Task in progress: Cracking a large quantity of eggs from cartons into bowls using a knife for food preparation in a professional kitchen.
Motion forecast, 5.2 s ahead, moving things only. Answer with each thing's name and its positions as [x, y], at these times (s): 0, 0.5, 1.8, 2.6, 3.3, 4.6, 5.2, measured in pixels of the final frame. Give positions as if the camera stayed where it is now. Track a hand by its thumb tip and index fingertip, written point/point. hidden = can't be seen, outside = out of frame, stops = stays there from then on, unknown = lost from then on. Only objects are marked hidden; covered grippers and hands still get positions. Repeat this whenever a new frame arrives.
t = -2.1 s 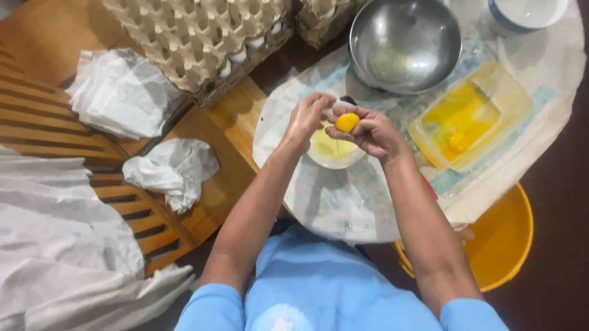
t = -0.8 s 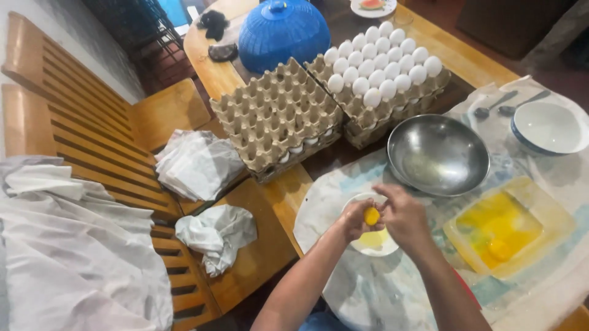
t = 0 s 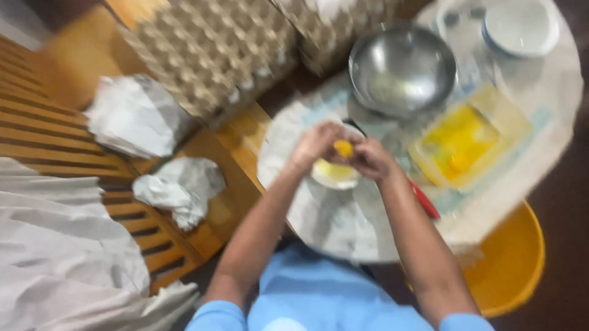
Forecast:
deep yellow egg yolk: [343, 148] [340, 149] [357, 137] [339, 151] [332, 151] hidden [333, 155]
left hand: [337, 131]/[340, 135] [335, 133]/[343, 135] [326, 125]/[334, 126] [339, 131]/[349, 138] [328, 131]/[344, 138] [333, 125]/[341, 130] [333, 139]/[337, 136]
right hand: [353, 157]/[343, 141] [355, 154]/[338, 134] [369, 144]/[348, 120] [363, 140]/[334, 123] [367, 148]/[345, 136] [343, 156]/[328, 140] [357, 149]/[342, 138]

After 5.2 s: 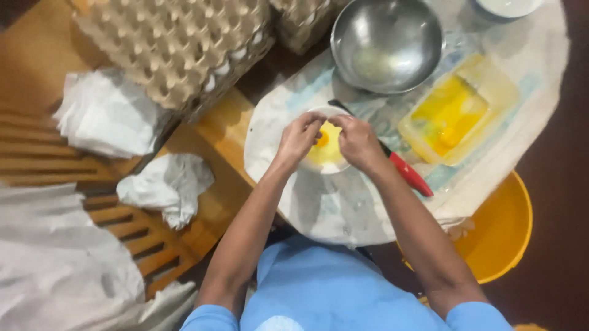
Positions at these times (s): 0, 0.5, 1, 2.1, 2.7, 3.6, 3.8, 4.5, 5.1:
deep yellow egg yolk: [321, 139] [321, 139] [333, 124] [419, 12] [414, 7] [413, 8] [415, 5] [413, 6] [410, 13]
small white bowl: [326, 141] [326, 140] [347, 123] [444, 11] [440, 3] outside outside stops
left hand: [319, 121]/[324, 117] [317, 127]/[321, 124] [324, 71]/[335, 73] [389, 34]/[402, 44] [391, 32]/[397, 34] [392, 29]/[403, 32] [392, 27]/[404, 31] [390, 26]/[402, 28] [388, 28]/[397, 30]
right hand: [345, 129]/[329, 119] [351, 139]/[355, 123] [368, 130]/[367, 121] [467, 29]/[472, 24] [461, 28]/[464, 19] [463, 20]/[467, 12] [465, 16]/[469, 6] [470, 15]/[469, 13] [473, 21]/[469, 22]

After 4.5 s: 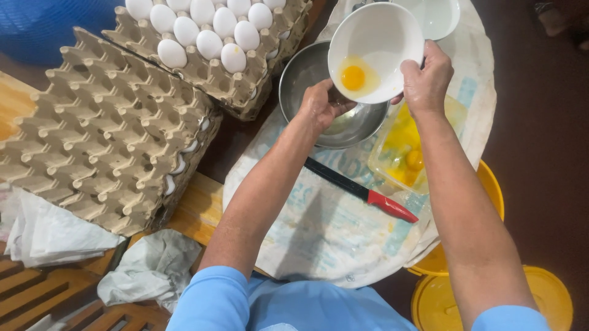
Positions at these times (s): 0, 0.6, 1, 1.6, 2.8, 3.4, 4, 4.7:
deep yellow egg yolk: [352, 77] [351, 83] [355, 81] [338, 100] [333, 96] [336, 91] [344, 94] [353, 96]
small white bowl: [376, 53] [375, 54] [376, 54] [375, 55] [395, 71] [306, 210] stops
left hand: [333, 81]/[344, 80] [331, 84]/[340, 81] [333, 84]/[342, 80] [332, 82]/[336, 83] [330, 83]/[334, 81] [332, 74]/[346, 79] [356, 75]/[356, 84] [335, 72]/[336, 75]
right hand: [407, 64]/[405, 61] [410, 66]/[408, 69] [410, 67]/[409, 69] [414, 66]/[402, 56] [428, 86]/[428, 83] [318, 195]/[316, 178] [352, 72]/[340, 81] [357, 77]/[339, 82]

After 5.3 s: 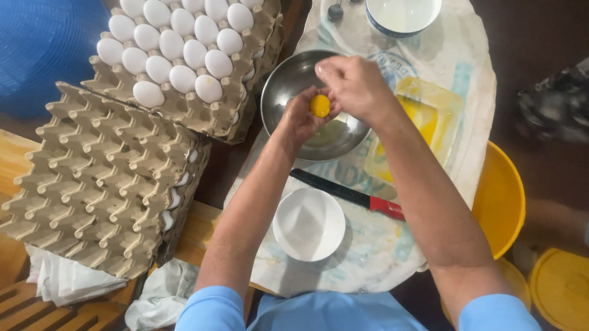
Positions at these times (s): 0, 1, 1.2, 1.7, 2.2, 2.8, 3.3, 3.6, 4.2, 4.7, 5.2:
deep yellow egg yolk: [320, 106] [334, 111] [336, 112] [419, 123] [404, 149] stops
red-handled black knife: [357, 198] [357, 198] [357, 198] [357, 198] [357, 198] [357, 198] [361, 196] [361, 196] [363, 197] [332, 214] [354, 199]
white egg: [148, 94] [148, 94] [148, 94] [148, 94] [148, 94] [148, 94] [152, 89] [151, 86] [281, 195] [303, 198] [300, 207]
left hand: [315, 86]/[329, 89] [307, 93]/[308, 91] [306, 103]/[306, 100] [316, 119]/[319, 117] [323, 124]/[328, 116] [269, 96]/[265, 87] [163, 97]/[134, 64] [157, 95]/[150, 87] [272, 192]/[277, 187] [293, 197]/[300, 194] [289, 202]/[299, 199]
right hand: [318, 68]/[315, 75] [339, 93]/[323, 98] [337, 98]/[325, 100] [417, 102]/[404, 107] [409, 128]/[399, 123] [328, 197]/[320, 185] [392, 211]/[386, 206] [388, 204]/[382, 202] [378, 212]/[383, 209] [358, 241]/[359, 233] [373, 211]/[376, 207]

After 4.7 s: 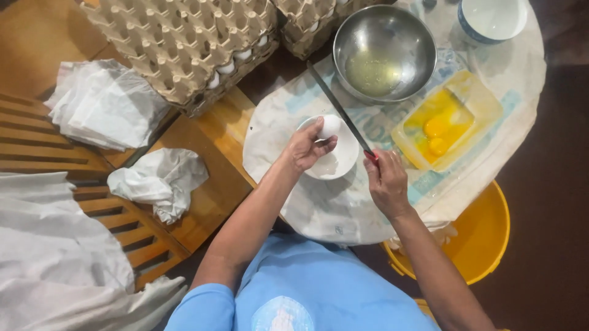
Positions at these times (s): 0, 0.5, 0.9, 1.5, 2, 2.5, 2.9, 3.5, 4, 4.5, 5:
red-handled black knife: [354, 131] [371, 144] stops
white eggshell piece: hidden hidden hidden hidden hidden hidden [339, 127] [417, 154] [495, 180] hidden hidden
left hand: [322, 119]/[325, 124] [319, 115]/[326, 122] [333, 130]/[330, 125] [325, 126]/[323, 126] [325, 125]/[325, 129] [329, 128]/[328, 130] [323, 127]/[328, 128] [322, 130]/[329, 127] [317, 122]/[325, 119] [322, 121]/[330, 118] [323, 126]/[322, 116]
right hand: [366, 160]/[369, 156] [381, 161]/[386, 159] [338, 137]/[343, 117] [315, 130]/[319, 123] [322, 134]/[324, 125] [325, 134]/[327, 123] [337, 127]/[333, 119] [345, 136]/[341, 129] [503, 180]/[505, 167] [366, 149]/[364, 125] [324, 148]/[321, 127]

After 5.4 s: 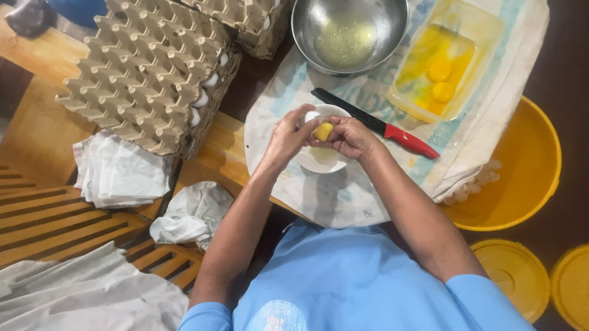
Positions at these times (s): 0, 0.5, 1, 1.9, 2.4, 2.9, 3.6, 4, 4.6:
pale yellow egg yolk: [323, 131] [339, 128] [333, 134] [334, 126] [325, 130] [322, 132] [316, 135] [317, 135] [330, 129]
left hand: [317, 120]/[315, 109] [308, 138]/[306, 116] [308, 135]/[302, 113] [314, 102]/[319, 106] [321, 107]/[329, 112] [319, 112]/[331, 120] [314, 112]/[327, 121] [317, 113]/[330, 123] [334, 110]/[338, 116]
right hand: [327, 142]/[317, 121] [343, 139]/[328, 120] [334, 145]/[325, 126] [338, 137]/[323, 119] [332, 126]/[319, 118] [353, 108]/[323, 102] [325, 102]/[325, 121] [342, 83]/[336, 100] [331, 101]/[322, 115]

